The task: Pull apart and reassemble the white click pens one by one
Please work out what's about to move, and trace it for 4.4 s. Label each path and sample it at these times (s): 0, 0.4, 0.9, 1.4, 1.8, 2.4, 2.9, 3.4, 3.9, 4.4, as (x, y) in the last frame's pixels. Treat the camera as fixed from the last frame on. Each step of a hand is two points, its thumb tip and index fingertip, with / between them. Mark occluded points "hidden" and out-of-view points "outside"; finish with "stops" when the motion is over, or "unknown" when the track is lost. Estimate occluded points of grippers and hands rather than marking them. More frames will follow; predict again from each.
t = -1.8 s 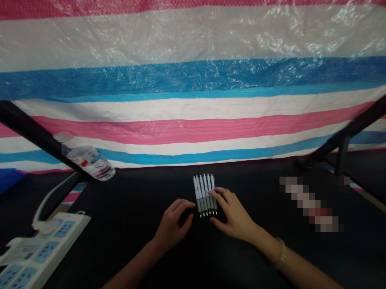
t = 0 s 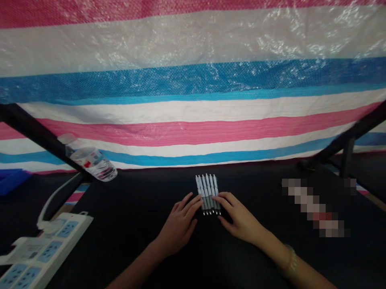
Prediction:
white click pen with grey grip: (200, 195) (198, 200) (192, 209) (199, 210) (199, 230) (200, 228) (199, 225) stops
left hand: (192, 219)/(205, 203) (192, 216)/(204, 211) (197, 219)/(203, 221) (198, 233)/(207, 226) (199, 217)/(202, 209) (202, 217)/(203, 215) (199, 212)/(200, 205) (198, 213)/(200, 205) (198, 215)/(198, 210) (196, 213)/(192, 211)
right hand: (223, 216)/(210, 199) (222, 215)/(211, 200) (220, 206)/(218, 205) (206, 233)/(200, 245) (204, 246)/(192, 260) (201, 251)/(202, 262) (204, 241)/(198, 250) (204, 244)/(200, 252) (203, 262)/(205, 258) (200, 259)/(209, 252)

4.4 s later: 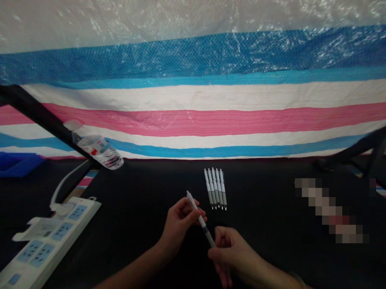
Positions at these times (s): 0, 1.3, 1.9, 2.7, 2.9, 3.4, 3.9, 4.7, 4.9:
left hand: (202, 208)/(197, 204) (202, 212)/(201, 209) (200, 209)/(199, 206) (200, 208)/(200, 205) (200, 209)/(200, 205) (201, 210)/(200, 207) (204, 212)/(199, 191) (200, 205)/(192, 188) (199, 204)/(192, 188)
right hand: (204, 253)/(212, 246) (207, 245)/(214, 249) (209, 237)/(207, 244) (208, 241)/(211, 245) (211, 230)/(205, 245) (211, 234)/(208, 247) (210, 230)/(205, 236) stops

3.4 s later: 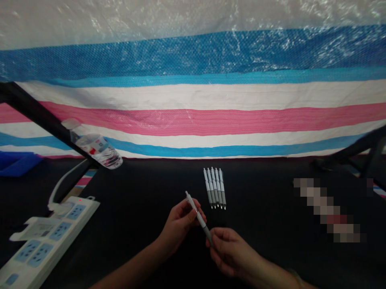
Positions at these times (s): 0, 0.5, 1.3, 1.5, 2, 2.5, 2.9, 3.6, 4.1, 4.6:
white click pen with grey grip: (201, 220) (201, 221) (198, 216) (198, 217) (195, 207) (201, 188) (202, 191) (204, 188) stops
white click pen with grey grip: (208, 188) (208, 188) (208, 188) (208, 188) (208, 188) (208, 188) (208, 188) (210, 193) (216, 193) (239, 200)
left hand: (200, 210)/(199, 207) (203, 211)/(199, 190) (199, 204)/(191, 188) (198, 203)/(191, 188) (197, 197)/(190, 180) (204, 180)/(200, 167) (203, 183)/(200, 173) (195, 208)/(198, 198) (199, 214)/(207, 199) (201, 209)/(210, 198)
right hand: (210, 233)/(207, 246) (209, 229)/(204, 235) (209, 230)/(205, 234) (209, 230)/(205, 234) (218, 220)/(210, 222) (213, 210)/(203, 198) (220, 213)/(208, 204) (216, 216)/(212, 216) (219, 210)/(214, 212) (248, 204)/(250, 206)

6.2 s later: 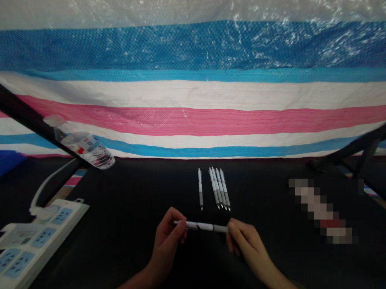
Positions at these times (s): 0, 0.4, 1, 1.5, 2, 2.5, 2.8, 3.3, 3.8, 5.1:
white click pen with grey grip: (205, 226) (204, 224) (203, 221) (200, 215) (206, 222) (206, 225) (202, 222) (201, 221) (198, 221) (193, 219)
left hand: (185, 218)/(184, 225) (185, 217)/(183, 224) (181, 214)/(180, 220) (175, 207)/(173, 214) (188, 215)/(184, 220) (190, 218)/(186, 221) (185, 214)/(183, 218) (186, 214)/(184, 218) (193, 215)/(191, 213) (193, 208)/(186, 193)
right hand: (227, 223)/(227, 244) (226, 227)/(226, 239) (226, 224)/(226, 231) (243, 220)/(243, 223) (229, 227)/(226, 226) (229, 226)/(227, 246) (226, 225)/(226, 237) (223, 230)/(219, 238) (216, 233)/(219, 251) (214, 236)/(206, 232)

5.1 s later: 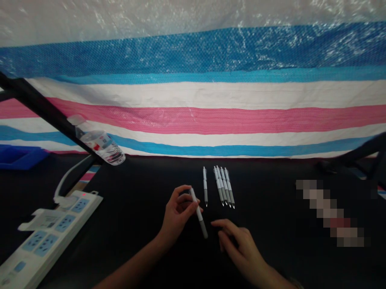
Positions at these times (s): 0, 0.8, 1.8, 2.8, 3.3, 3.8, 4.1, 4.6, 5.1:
white click pen with grey grip: (198, 212) (201, 188) stops
white click pen with grey grip: (218, 186) (218, 186) (219, 190) (214, 223) (213, 224) (212, 222) (212, 221) (211, 220) (209, 216)
left hand: (198, 202)/(191, 189) (206, 179)/(201, 167) (204, 211)/(212, 203) (202, 222)/(199, 225) (203, 220)/(197, 226) (196, 218)/(195, 221) (194, 217)/(193, 221) (192, 216)/(191, 220) (187, 213)/(186, 217)
right hand: (218, 231)/(210, 227) (218, 233)/(210, 230) (221, 213)/(217, 212) (231, 221)/(223, 228) (227, 226)/(223, 224) (231, 221)/(231, 228) (230, 222)/(230, 231) (234, 218)/(234, 236) (238, 218)/(235, 221)

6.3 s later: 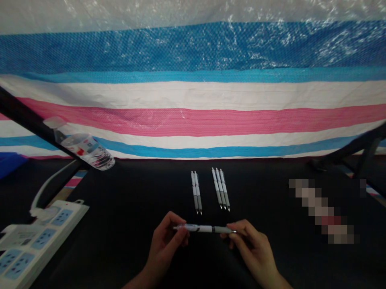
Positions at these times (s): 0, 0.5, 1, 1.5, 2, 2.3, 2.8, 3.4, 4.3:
white click pen with grey grip: (204, 229) (203, 228) (202, 228) (200, 225) (187, 216) (189, 219) (189, 219) (187, 220) (190, 192)
left hand: (186, 226)/(185, 229) (183, 225)/(183, 227) (183, 223)/(182, 225) (191, 222)/(188, 217) (188, 210)/(187, 201) (191, 213)/(180, 191) (189, 212)/(178, 196) (188, 210)/(177, 194) (191, 185)/(187, 171)
right hand: (229, 232)/(225, 235) (229, 229)/(225, 234) (227, 233)/(222, 244) (218, 236)/(223, 256) (215, 243)/(208, 242) (215, 242)/(209, 243) (214, 243)/(208, 243) (215, 244)/(209, 244) (219, 236)/(210, 236)

